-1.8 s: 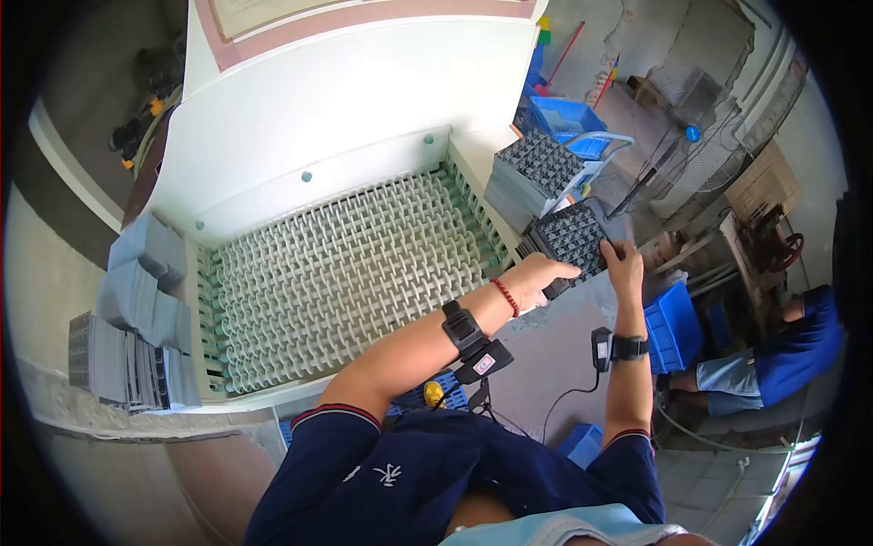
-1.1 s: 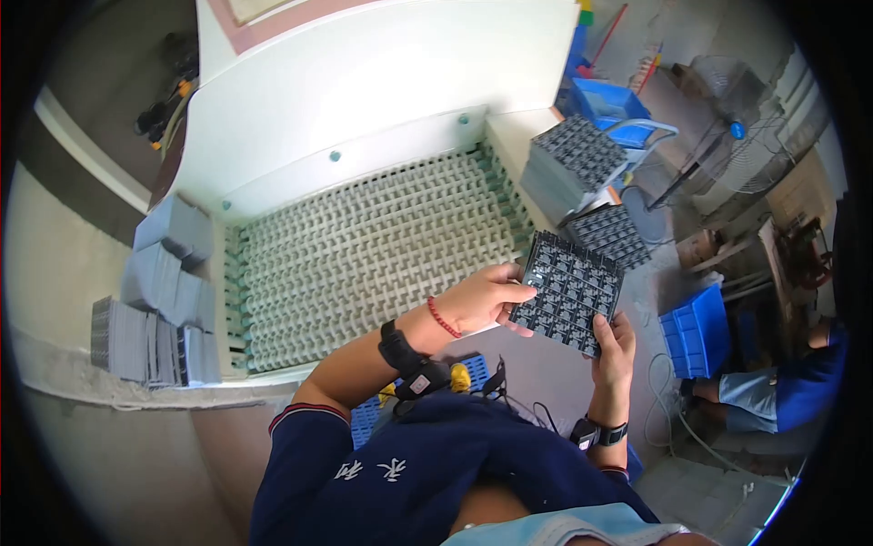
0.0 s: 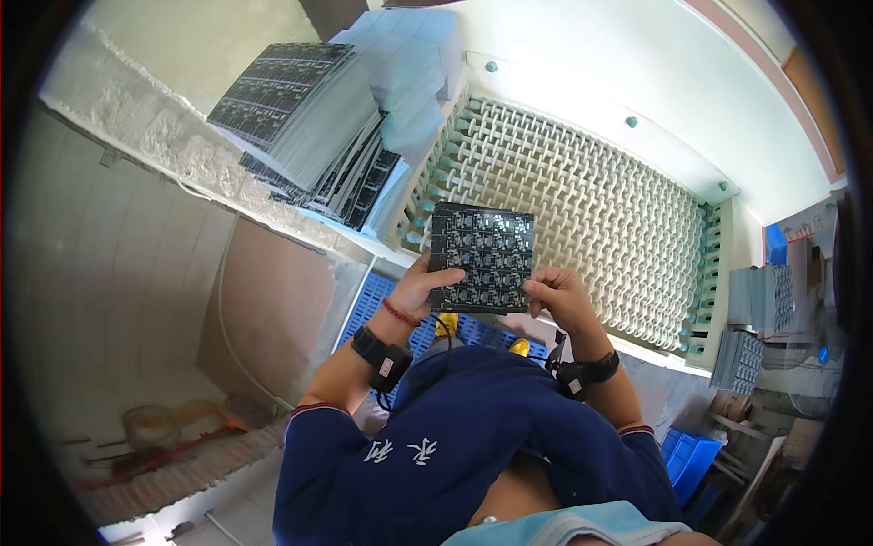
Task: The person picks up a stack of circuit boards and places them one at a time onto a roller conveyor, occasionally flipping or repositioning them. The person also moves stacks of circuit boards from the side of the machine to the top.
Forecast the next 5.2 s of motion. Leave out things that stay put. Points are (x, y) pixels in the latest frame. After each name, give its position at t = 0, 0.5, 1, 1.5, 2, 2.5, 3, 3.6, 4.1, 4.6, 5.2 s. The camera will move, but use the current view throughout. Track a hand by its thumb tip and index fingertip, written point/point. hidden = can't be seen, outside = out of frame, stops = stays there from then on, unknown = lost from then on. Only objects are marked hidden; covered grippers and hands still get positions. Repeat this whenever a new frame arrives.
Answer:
stack of black circuit boards: (480, 259) (444, 278) (435, 280) (486, 260) (483, 258) (481, 257) (506, 246) (504, 261) (458, 275) (446, 274) (445, 267)
black circuit board: hidden (556, 220) (483, 201) (528, 133) stops
black circuit board: hidden hidden hidden (551, 224) (551, 224) (570, 197) (587, 157) stops
black circuit board: hidden hidden hidden hidden (624, 242) (632, 198) stops
black circuit board: hidden hidden hidden hidden hidden hidden (579, 228) (682, 221) stops
black circuit board: hidden hidden hidden hidden hidden hidden hidden hidden (570, 226) (505, 145) (505, 145)
left hand: (461, 274)/(468, 251) (415, 281)/(433, 266) (400, 288)/(425, 266) (461, 267)/(473, 253) (456, 260)/(469, 247) (455, 258)/(468, 245) (489, 245)/(500, 233) (482, 266)/(490, 249) (425, 281)/(448, 262) (419, 282)/(432, 261) (429, 272)/(439, 255)
right hand: (528, 284)/(528, 294) (582, 262)/(577, 269) (525, 239)/(523, 245) (532, 281)/(528, 282) (628, 268)/(639, 266) (549, 234)/(561, 214) (592, 261)/(587, 265) (628, 263)/(631, 261) (589, 255)/(588, 265) (506, 245)/(505, 256) (578, 248)/(575, 260)

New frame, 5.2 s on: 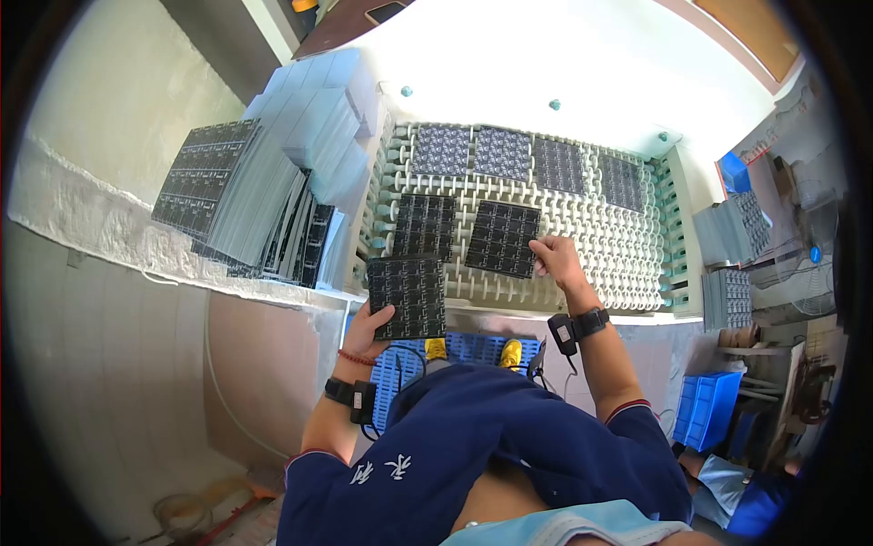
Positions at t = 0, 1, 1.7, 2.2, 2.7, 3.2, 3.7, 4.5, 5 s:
stack of black circuit boards: (406, 298) (423, 293) (415, 291) (423, 286) (438, 280) (404, 308) (420, 291) (416, 289) (428, 286)
black circuit board: (502, 239) (537, 223) (511, 198) (497, 168) stops
black circuit board: hidden (626, 240) (636, 227) (633, 212) (612, 156) stops
black circuit board: hidden hidden hidden hidden hidden (432, 235) (437, 160) stops
black circuit board: hidden hidden hidden hidden hidden hidden hidden (600, 233) (622, 214)
left hand: (391, 306)/(398, 288) (404, 303)/(409, 283) (388, 306)/(401, 281) (400, 302)/(410, 278) (422, 297)/(428, 276) (379, 324)/(393, 300) (399, 305)/(405, 288) (393, 302)/(403, 283) (399, 305)/(417, 280)
right hand: (531, 242)/(532, 254) (630, 244)/(643, 234) (500, 238)/(506, 207) (608, 235)/(625, 223) (486, 292)/(486, 292) (473, 248)/(473, 258) (464, 294)/(465, 299) (625, 238)/(624, 242) (560, 246)/(567, 231)

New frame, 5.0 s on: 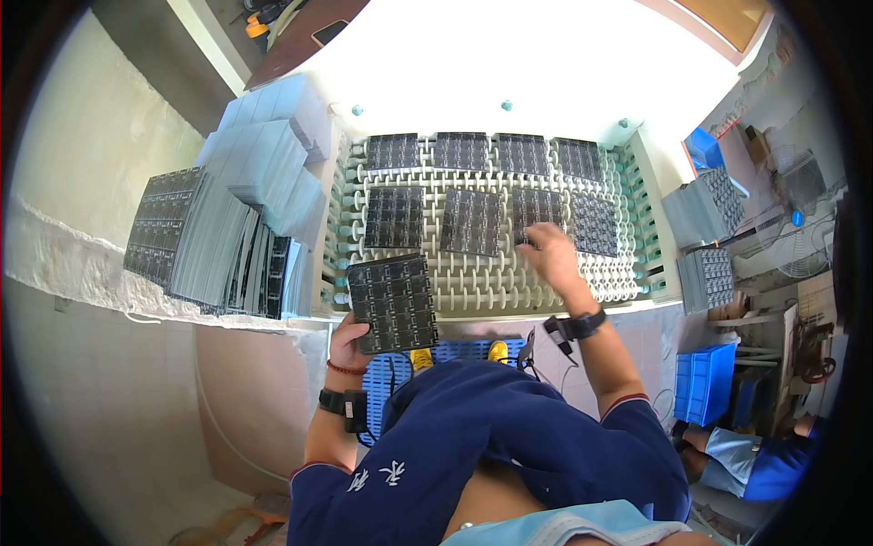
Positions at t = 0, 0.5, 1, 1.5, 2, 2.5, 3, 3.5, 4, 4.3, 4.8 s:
stack of black circuit boards: (391, 304) (383, 308) (379, 311) (371, 333) (378, 322) (403, 303) (423, 287) (412, 291) (415, 298) (407, 307) (380, 315)
black circuit board: (471, 221) (460, 208) (454, 182) stops
black circuit board: (537, 217) (520, 150) stops
black circuit board: hidden hidden (399, 295) (395, 262) (395, 231) stops
black circuit board: hidden hidden hidden hidden (463, 256) (462, 164) stops
black circuit board: hidden hidden hidden hidden hidden (453, 271) (541, 235) (521, 202) stops
black circuit board: hidden hidden hidden hidden hidden hidden hidden (583, 220) (564, 207) stops
left hand: (365, 325)/(381, 299) (361, 332)/(369, 305) (368, 330)/(372, 308) (345, 351)/(357, 326) (359, 340)/(366, 320) (390, 312)/(399, 296) (399, 301)/(409, 286) (392, 300)/(400, 284) (389, 317)/(403, 295) (389, 327)/(401, 308) (359, 334)/(372, 318)
right hand: (523, 249)/(529, 232) (466, 250)/(468, 237) (447, 297)/(452, 304) (433, 274)/(436, 284) (492, 268)/(493, 271) (490, 287)/(491, 295) (530, 271)/(543, 258) (603, 250)/(599, 254) (519, 274)/(520, 266) (447, 311)/(455, 317) (493, 256)/(493, 264)

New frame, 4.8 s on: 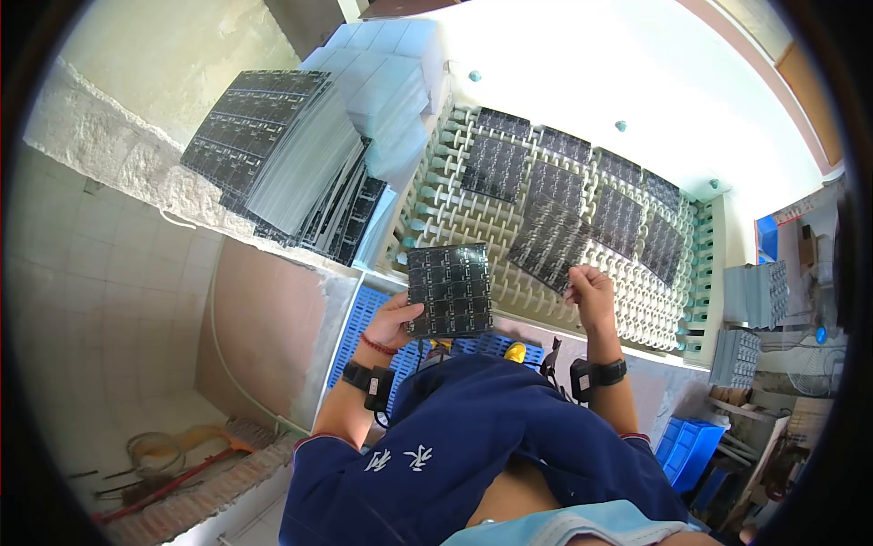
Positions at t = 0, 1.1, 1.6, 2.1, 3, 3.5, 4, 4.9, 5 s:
second stack of black circuit boards: hidden hidden hidden hidden hidden (747, 359) (740, 370) (491, 352) (476, 360)
black circuit board: (548, 246) (498, 161) stops
black circuit board: hidden (547, 256) (561, 187) stops
black circuit board: hidden hidden (645, 288) (663, 283) (666, 251) stops
black circuit board: hidden (446, 272) (459, 274) (476, 271) (479, 257) stops
left hand: (422, 304)/(438, 290) (431, 277)/(441, 267) (439, 278)/(450, 269) (456, 275)/(466, 268) (426, 306)/(427, 270) (465, 341)/(478, 331) (489, 332)/(497, 323) (448, 354)/(481, 353) (435, 359)/(466, 357)
right hand: (573, 268)/(569, 275) (575, 276)/(572, 280) (666, 304)/(662, 308) (656, 309)/(657, 308) (720, 382)/(720, 384) (729, 382)/(737, 391) (733, 402)/(730, 399) (518, 378)/(511, 375) (500, 384)/(501, 393)

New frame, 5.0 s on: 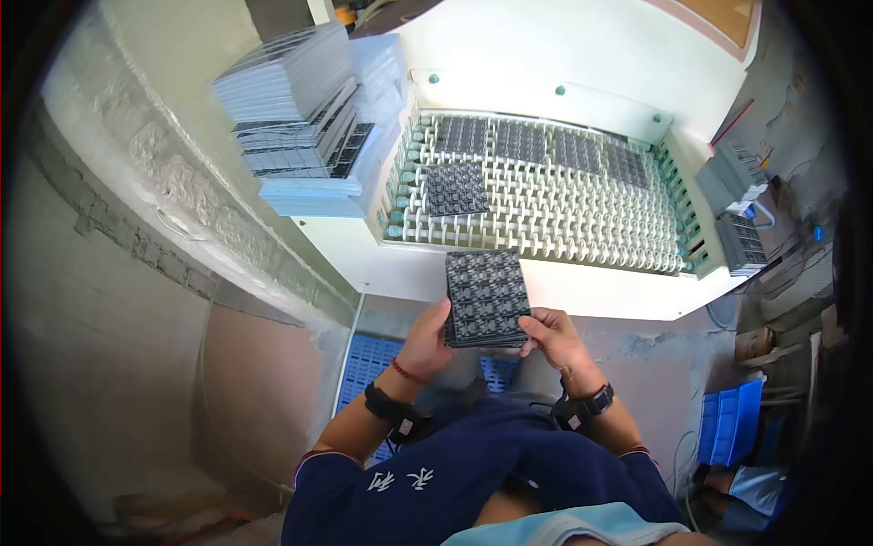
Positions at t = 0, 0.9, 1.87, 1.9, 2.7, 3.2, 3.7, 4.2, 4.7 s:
second stack of black circuit boards: (487, 298) (437, 268) (436, 273) (437, 269) (483, 247) (480, 239) (467, 239) (428, 271) (424, 276)
black circuit board: (456, 190) (456, 190) (458, 159) (464, 135) stops
black circuit board: hidden (525, 191) (526, 159) stops
black circuit board: hidden hidden hidden hidden (584, 176) (559, 128) stops
black circuit board: hidden hidden hidden hidden hidden (575, 165) (621, 155) (588, 129) (588, 129)
black circuit board: hidden hidden hidden hidden hidden hidden hidden (437, 173) (439, 132)
left hand: (442, 299)/(475, 295) (412, 283)/(422, 260) (410, 287)/(418, 264) (413, 284)/(419, 261) (459, 260)/(465, 239) (455, 249)/(465, 229) (442, 253)/(448, 233) (406, 279)/(418, 260) (399, 291)/(409, 272)
right hand: (521, 318)/(525, 332) (553, 213)/(556, 222) (470, 197)/(484, 190) (475, 198)/(488, 190) (611, 200)/(616, 204) (610, 189)/(607, 195) (625, 188)/(631, 190) (500, 237)/(500, 243) (483, 207)/(483, 218)

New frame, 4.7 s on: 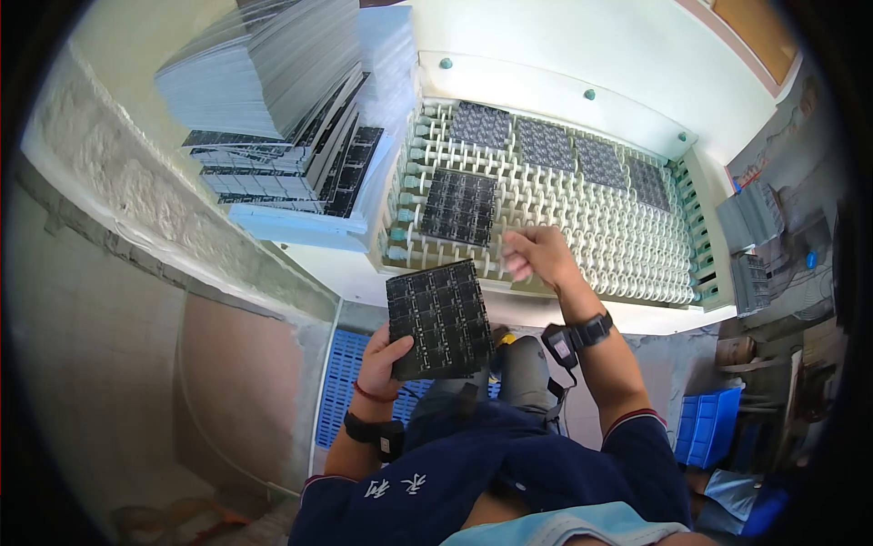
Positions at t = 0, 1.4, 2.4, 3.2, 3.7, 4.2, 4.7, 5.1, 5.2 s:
second stack of black circuit boards: (438, 321) (488, 303) (464, 326) (426, 353) (457, 325) (457, 333) (467, 322) stops
black circuit board: hidden hidden hidden (487, 254) (506, 230) stops
black circuit board: hidden hidden hidden hidden hidden (556, 236) (559, 214) stops
black circuit board: hidden hidden hidden hidden hidden hidden (566, 244) (597, 217) (600, 217)
black circuit board: hidden hidden hidden hidden hidden hidden hidden (631, 222) (650, 226)
left hand: (409, 340)/(418, 313) (461, 318)/(467, 292) (436, 341)/(442, 315) (393, 371)/(402, 342) (428, 337)/(437, 315) (424, 346)/(434, 322) (442, 328)/(450, 307) (440, 328)/(455, 311) (427, 331)/(448, 315)
right hand: (507, 236)/(504, 247) (538, 316)/(533, 318) (532, 333)/(527, 330) (519, 255)/(516, 267) (511, 332)/(509, 335) (572, 263)/(581, 263) (607, 264)/(602, 268) (657, 232)/(654, 237) (676, 233)/(672, 236)

